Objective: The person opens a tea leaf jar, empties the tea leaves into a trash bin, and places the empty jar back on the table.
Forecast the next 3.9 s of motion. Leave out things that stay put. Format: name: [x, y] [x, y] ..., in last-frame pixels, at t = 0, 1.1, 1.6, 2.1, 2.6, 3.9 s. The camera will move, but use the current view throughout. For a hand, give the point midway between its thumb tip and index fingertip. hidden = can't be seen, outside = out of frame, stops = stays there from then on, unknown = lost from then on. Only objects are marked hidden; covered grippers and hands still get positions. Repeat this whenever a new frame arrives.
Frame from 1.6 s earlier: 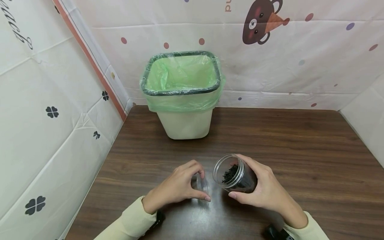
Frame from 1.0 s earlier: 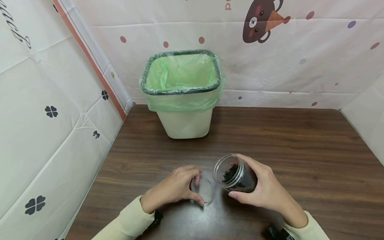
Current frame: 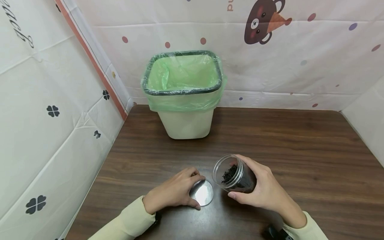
clear plastic jar: [235, 175] [235, 170] [234, 166] [233, 162] [234, 160] [237, 151]
dark tea leaves: [236, 177] [236, 173] [235, 169] [235, 166] [236, 164] [239, 154]
left hand: [204, 196] [202, 175] [197, 166] [195, 160] [192, 155] [185, 142]
right hand: [233, 176] [233, 171] [233, 167] [232, 164] [232, 161] [237, 152]

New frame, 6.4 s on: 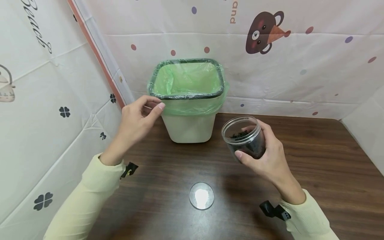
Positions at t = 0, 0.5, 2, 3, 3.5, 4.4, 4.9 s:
clear plastic jar: [244, 138] [246, 134] [244, 121] [244, 115] [245, 113] [243, 103] [243, 93]
dark tea leaves: [246, 143] [248, 139] [246, 126] [247, 121] [247, 119] [245, 110] [245, 101]
left hand: [162, 103] [156, 96] [150, 76] [151, 70] [151, 69] [156, 74] [154, 76]
right hand: [246, 137] [249, 133] [245, 120] [245, 113] [246, 111] [248, 103] [245, 90]

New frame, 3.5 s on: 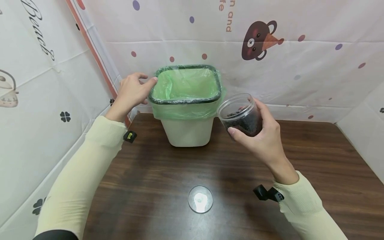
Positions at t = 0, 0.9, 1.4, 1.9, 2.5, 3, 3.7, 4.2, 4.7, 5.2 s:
clear plastic jar: [241, 116] [239, 107] [239, 98] [236, 90] [235, 87] [234, 83] [229, 79] [227, 78] [224, 77] [220, 78]
dark tea leaves: [243, 122] [241, 114] [241, 105] [240, 98] [239, 93] [238, 89] [234, 83] [232, 82] [227, 81] [224, 81]
left hand: [151, 74] [155, 79] [153, 81] [152, 81] [154, 81] stops
right hand: [242, 114] [244, 107] [241, 94] [238, 85] [242, 83] [239, 79] [235, 76] [234, 74] [231, 72] [227, 71]

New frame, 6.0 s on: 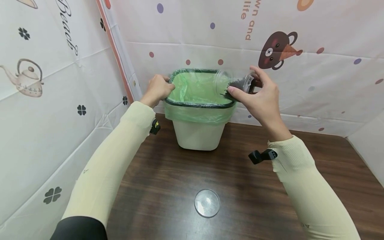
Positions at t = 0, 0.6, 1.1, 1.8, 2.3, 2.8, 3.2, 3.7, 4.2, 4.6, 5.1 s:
clear plastic jar: [235, 84] [233, 84] [232, 84] [230, 82] [227, 82] [226, 80] [226, 79] [224, 78] [218, 77] [211, 78] [212, 77]
dark tea leaves: [237, 87] [236, 85] [228, 92] [224, 93] [223, 94] [223, 93] [222, 93] [223, 93] hidden hidden hidden
right hand: [243, 75] [242, 73] [241, 72] [237, 72] [233, 69] [233, 68] [230, 67] [228, 65] [221, 64] [212, 66] [213, 67]

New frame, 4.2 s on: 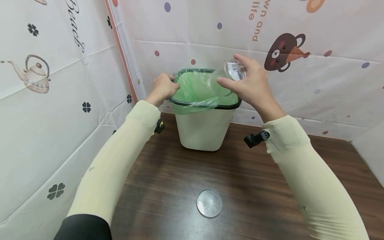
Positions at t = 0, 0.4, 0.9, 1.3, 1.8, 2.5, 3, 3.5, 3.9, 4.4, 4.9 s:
clear plastic jar: [225, 78] [218, 78] [218, 78] [222, 78] [230, 76] [235, 77] [241, 82] [247, 87] [249, 92] [254, 96] [258, 106]
right hand: [228, 65] [219, 66] [220, 67] [228, 67] [237, 67] [245, 68] [253, 74] [260, 80] [260, 85] [260, 92] [262, 104]

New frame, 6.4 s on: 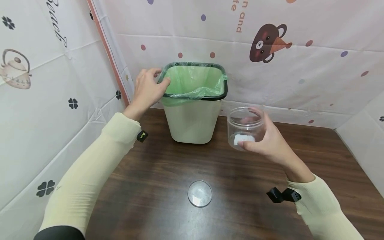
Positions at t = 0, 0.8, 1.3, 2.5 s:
clear plastic jar: [245, 129] [242, 148] [240, 157] hidden
left hand: [165, 72] [170, 76] [172, 80] unknown
right hand: [246, 125] [244, 142] [241, 154] unknown

